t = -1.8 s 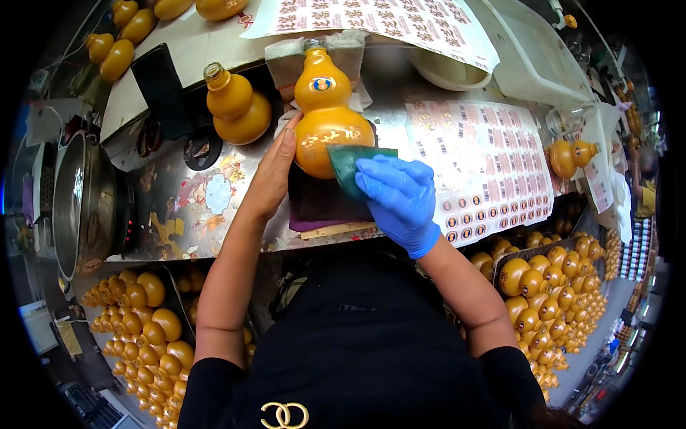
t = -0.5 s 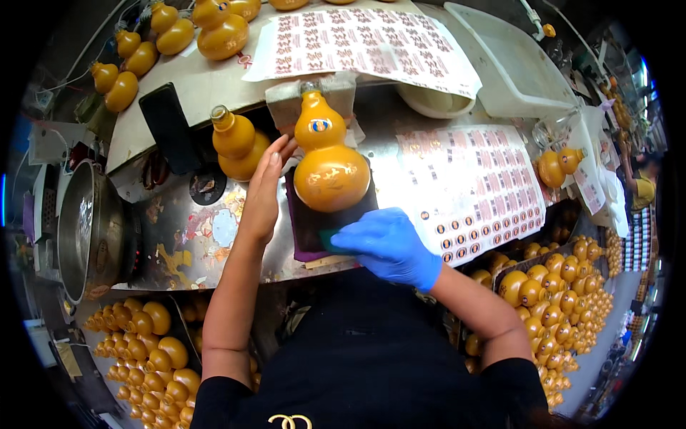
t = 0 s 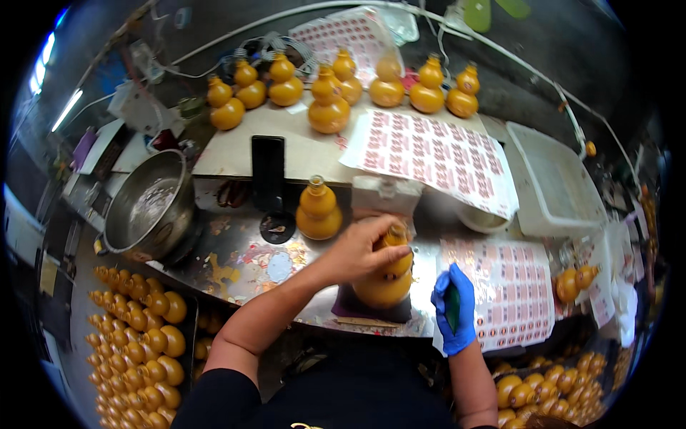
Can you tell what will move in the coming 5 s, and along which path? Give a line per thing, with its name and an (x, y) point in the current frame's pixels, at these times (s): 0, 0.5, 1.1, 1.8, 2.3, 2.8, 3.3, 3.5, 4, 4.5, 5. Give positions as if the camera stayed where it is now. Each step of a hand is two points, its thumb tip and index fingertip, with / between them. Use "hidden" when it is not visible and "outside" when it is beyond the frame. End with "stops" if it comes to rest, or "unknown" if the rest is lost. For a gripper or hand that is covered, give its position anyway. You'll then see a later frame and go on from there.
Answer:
yellow gourd bottle with round emblem: (386, 272) (267, 89) (283, 105) stops
yellow gourd bottle: (284, 83) (284, 83) (282, 72) (242, 53) (132, 184) (142, 196) (129, 202) (111, 197) (357, 254) (373, 243) (363, 234)
green plastic scraper: (452, 306) (461, 310) (462, 300) (464, 307) (457, 319) (459, 328) (451, 332) (442, 331) (402, 332) (404, 310) (472, 381)
left hand: (404, 251)/(404, 238) (268, 54)/(267, 56) (281, 55)/(274, 52) (218, 37)/(218, 36) (122, 168)/(121, 163) (139, 199)/(141, 193) (113, 182)/(107, 185) (77, 171)/(78, 177) (352, 184)/(351, 182) (371, 280)/(372, 231) (371, 272)/(370, 227)
right hand: (454, 267)/(445, 285) (466, 273)/(456, 292) (467, 264)/(457, 278) (475, 270)/(463, 287) (465, 276)/(454, 295) (469, 287)/(458, 304) (458, 295)/(453, 313) (445, 294)/(434, 311) (371, 308)/(393, 245) (381, 276)/(404, 235) (490, 353)/(485, 358)

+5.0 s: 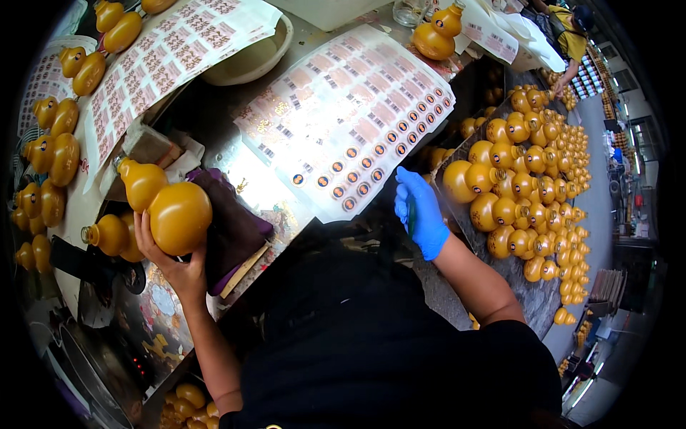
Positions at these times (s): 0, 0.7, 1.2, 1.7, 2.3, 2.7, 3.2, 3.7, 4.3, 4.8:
green plastic scraper: (412, 214) (401, 75) (411, 75) (418, 73) (314, 158) (281, 191) (251, 215) (248, 225) (269, 217) (266, 218)
clear barcode decal: hidden hidden hidden hidden (233, 152) (200, 203) (176, 232) (170, 226) (188, 223) (187, 215)
right hand: (402, 173)/(402, 182) (401, 46)/(403, 48) (393, 48)/(402, 49) (418, 35)/(420, 34) (241, 140)/(242, 137) (204, 194)/(209, 187) (188, 231)/(193, 219) (173, 220)/(179, 212) (186, 213)/(195, 165) (184, 207)/(195, 184)

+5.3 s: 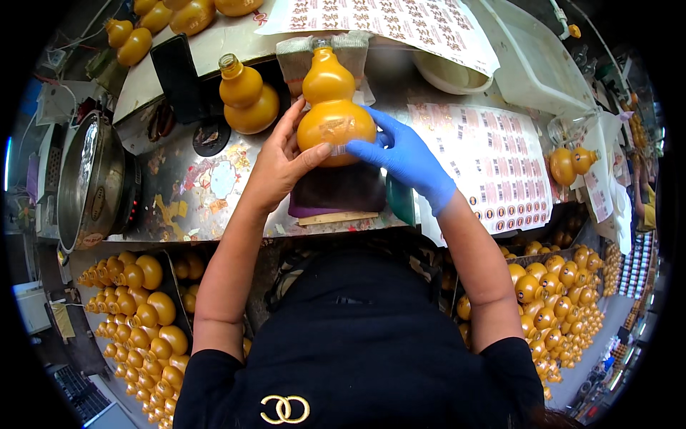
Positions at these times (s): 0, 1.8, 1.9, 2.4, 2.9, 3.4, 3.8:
green plastic scraper: (400, 197) (398, 198) (398, 199) (396, 193) (361, 156) (403, 164) (394, 167)
left hand: (331, 146)/(309, 102) (336, 148)/(313, 105) (336, 148)/(313, 105) (332, 145)/(311, 106) (332, 151)/(305, 103) (335, 125)/(307, 98) (323, 122)/(306, 101)
right hand: (350, 146)/(356, 116) (354, 144)/(358, 116) (355, 144)/(357, 116) (378, 126)/(365, 116) (367, 156)/(383, 149) (381, 114)/(378, 117) (357, 117)/(346, 124)

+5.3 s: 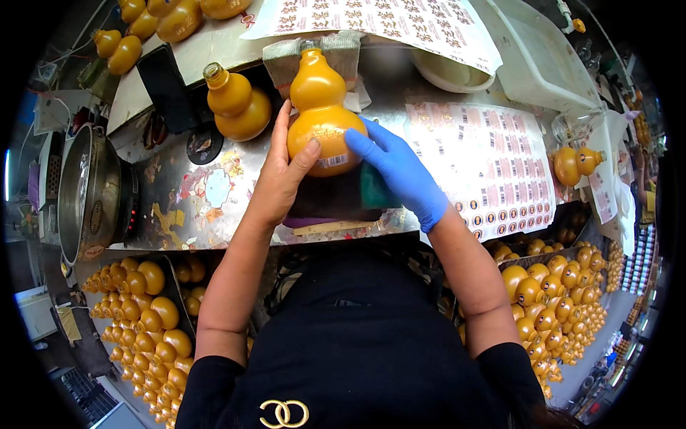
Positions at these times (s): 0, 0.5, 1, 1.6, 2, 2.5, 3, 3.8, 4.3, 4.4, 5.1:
green plastic scraper: (378, 188) (377, 190) (385, 168) (376, 181) (350, 137) (342, 90) (341, 188) (359, 132) (345, 162) (347, 163) (332, 168)
left hand: (318, 139)/(290, 106) (311, 130)/(298, 104) (318, 119)/(301, 96) (312, 135)/(292, 105) (326, 165)/(290, 112) (316, 156)/(286, 109) (302, 133)/(287, 103) (316, 115)/(298, 93) (308, 92)/(321, 98) (310, 92)/(323, 98) (313, 96)/(323, 103)
right hand: (353, 135)/(346, 121) (351, 141)/(348, 121) (340, 119)/(335, 130) (354, 126)/(346, 128) (350, 134)/(348, 114) (344, 104)/(336, 81) (357, 194)/(350, 175) (359, 128)/(368, 108) (355, 186)/(330, 178) (356, 192)/(331, 184) (350, 202)/(320, 188)

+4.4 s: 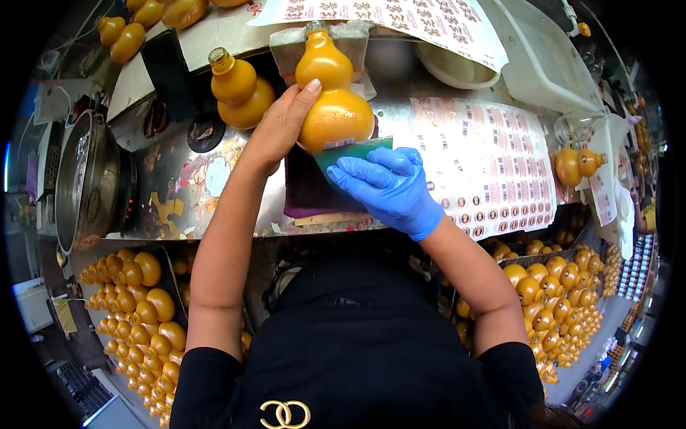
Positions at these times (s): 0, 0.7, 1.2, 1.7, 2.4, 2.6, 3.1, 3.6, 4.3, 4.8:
yellow gourd bottle: (331, 100) (333, 107) (332, 113) (328, 113) (327, 115) (330, 111) stops
green plastic scraper: (352, 153) (337, 158) (355, 94) (456, 116) (512, 100) (505, 82) (512, 143) (386, 196) (399, 188) (396, 191)
clear barcode decal: (339, 131) (338, 134) (340, 144) (328, 144) hidden hidden hidden hidden hidden hidden
clear decal with Chinese characters: hidden hidden hidden (492, 54) (492, 54) (490, 54) (474, 80) (331, 135) (330, 123) (332, 126)
left hand: (317, 81)/(328, 89) (319, 85)/(328, 94) (312, 94)/(324, 93) (327, 172)/(280, 88) (332, 166)/(312, 108) (333, 166)/(303, 101) (338, 163)/(306, 93) (333, 152)/(298, 92) (317, 139)/(302, 99) (318, 145)/(303, 103)
right hand: (360, 183)/(335, 174) (353, 193)/(324, 177) (355, 90)/(359, 78) (462, 72)/(444, 82) (511, 59)/(506, 72) (496, 47)/(490, 57) (496, 88)/(482, 86) (367, 130)/(356, 129) (354, 130)/(353, 114) (355, 138)/(354, 115)

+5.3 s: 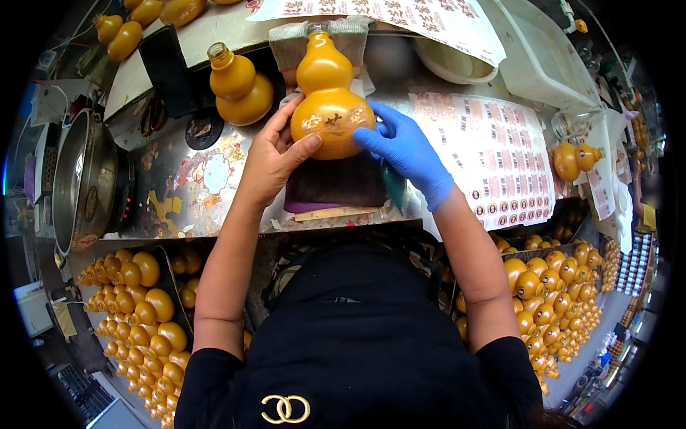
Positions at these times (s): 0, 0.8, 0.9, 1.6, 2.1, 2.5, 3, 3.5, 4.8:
green plastic scraper: (393, 184) (409, 148) (407, 135) (381, 152) (325, 169) (362, 170) (378, 174) (389, 157) (384, 171)
left hand: (318, 137)/(302, 98) (307, 126)/(302, 95) (306, 127)/(301, 96) (312, 131)/(302, 100) (303, 118)/(314, 100) (287, 116)/(293, 94) (316, 124)/(312, 102) (298, 119)/(306, 106) (334, 109)/(308, 91)
right hand: (352, 133)/(355, 106) (427, 108)/(392, 115) (429, 113)/(400, 113) (375, 154)/(388, 138) (339, 184)/(317, 162) (371, 175)/(361, 158) (351, 126)/(349, 114) (371, 108)/(355, 121) (358, 124)/(347, 121)

